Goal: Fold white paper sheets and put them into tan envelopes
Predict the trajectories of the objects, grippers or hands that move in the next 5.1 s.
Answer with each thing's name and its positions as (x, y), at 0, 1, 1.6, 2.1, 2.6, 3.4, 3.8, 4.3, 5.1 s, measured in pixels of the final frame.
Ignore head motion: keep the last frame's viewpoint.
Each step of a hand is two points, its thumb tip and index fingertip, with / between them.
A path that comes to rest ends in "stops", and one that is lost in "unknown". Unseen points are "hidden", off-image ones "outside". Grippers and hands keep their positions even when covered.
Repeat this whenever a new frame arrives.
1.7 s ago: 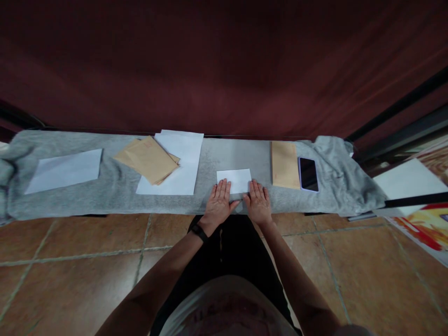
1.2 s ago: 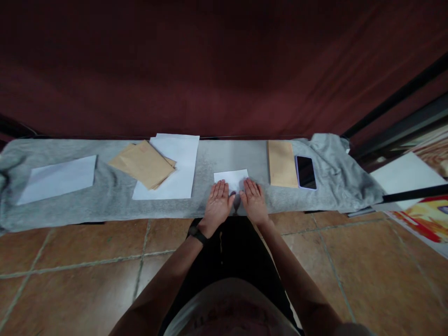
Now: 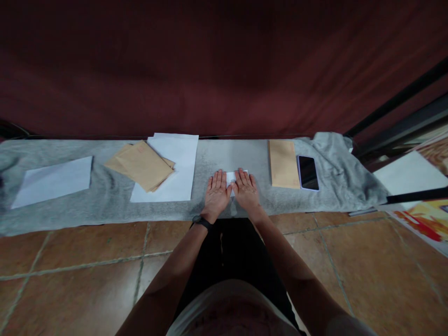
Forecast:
left hand: (229, 187)/(225, 174) (226, 187)/(218, 174) (229, 195)/(227, 180) (233, 203)/(228, 186) (230, 202)/(228, 187) (231, 201)/(222, 187) (227, 203)/(220, 188) (238, 203)/(237, 189) (238, 193)/(231, 178)
right hand: (233, 185)/(236, 173) (241, 185)/(246, 173) (246, 185)/(247, 174) (246, 187)/(246, 175) (233, 200)/(234, 186) (239, 198)/(246, 184) stops

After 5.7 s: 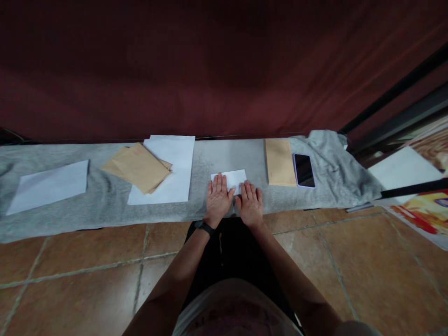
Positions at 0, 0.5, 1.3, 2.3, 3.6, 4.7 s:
tan envelope: (141, 167) (141, 167) (141, 167) (141, 166) hidden (215, 191)
right hand: (238, 197)/(241, 184) (232, 191)/(231, 181) (233, 183)/(235, 172) (236, 182)/(241, 170) (237, 182)/(240, 172) (241, 198)/(235, 195)

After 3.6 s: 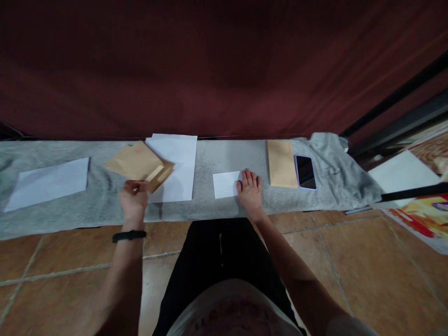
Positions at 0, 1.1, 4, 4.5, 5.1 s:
tan envelope: hidden (217, 190) (221, 195) (224, 198) (219, 198)
right hand: (240, 182)/(243, 172) (243, 199)/(237, 195) unknown

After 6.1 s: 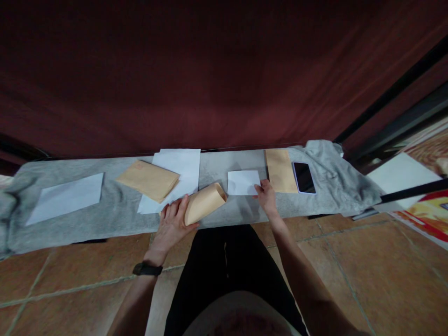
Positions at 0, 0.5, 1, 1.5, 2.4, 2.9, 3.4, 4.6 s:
folded white paper: (244, 183) (242, 191) (241, 194) (242, 190) hidden hidden hidden hidden
tan envelope: (197, 205) (198, 206) (205, 205) (217, 202) (223, 185) (229, 179) (229, 182) (230, 183)
left hand: (196, 221)/(186, 196) (199, 220)/(188, 195) (206, 219)/(197, 192) (216, 218)/(211, 189) (211, 197)/(189, 186) (226, 193)/(222, 184) (235, 185)/(234, 174) (241, 200)/(244, 188)
right hand: (254, 185)/(255, 185) (254, 191)/(254, 193) (250, 196)/(249, 202) (240, 201)/(236, 206) (247, 192)/(247, 195) (252, 195)/(250, 191) (241, 199)/(235, 191) (247, 197)/(241, 196)

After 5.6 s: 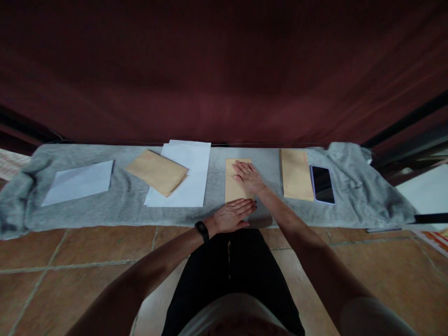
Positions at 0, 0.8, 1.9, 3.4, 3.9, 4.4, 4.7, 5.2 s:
left hand: (249, 226)/(255, 210) (243, 218)/(250, 214) (242, 218)/(250, 211) (238, 207)/(243, 206) (247, 186)/(248, 174) (247, 189)/(248, 177) (247, 195)/(250, 183) (245, 212)/(247, 199)
right hand: (235, 177)/(233, 167) (235, 201)/(228, 194) (237, 182)/(233, 172) (247, 215)/(241, 206) stops

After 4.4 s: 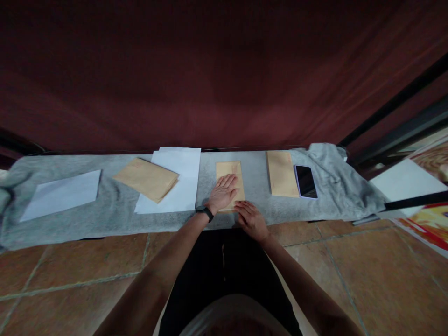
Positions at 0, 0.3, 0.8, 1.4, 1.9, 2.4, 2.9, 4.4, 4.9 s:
left hand: (237, 190)/(238, 179) (237, 196)/(240, 185) (235, 213)/(237, 200) (226, 209)/(235, 203) (225, 210)/(234, 202) (218, 209)/(220, 197) (224, 206)/(215, 190) (225, 204)/(224, 188) (224, 206)/(220, 192)
right hand: (240, 216)/(231, 209) (240, 216)/(231, 209) (238, 214)/(233, 210) (240, 208)/(236, 204) (233, 219)/(231, 208) (241, 218)/(240, 205) (240, 215)/(239, 204) (265, 196)/(268, 188) (262, 197)/(264, 187)

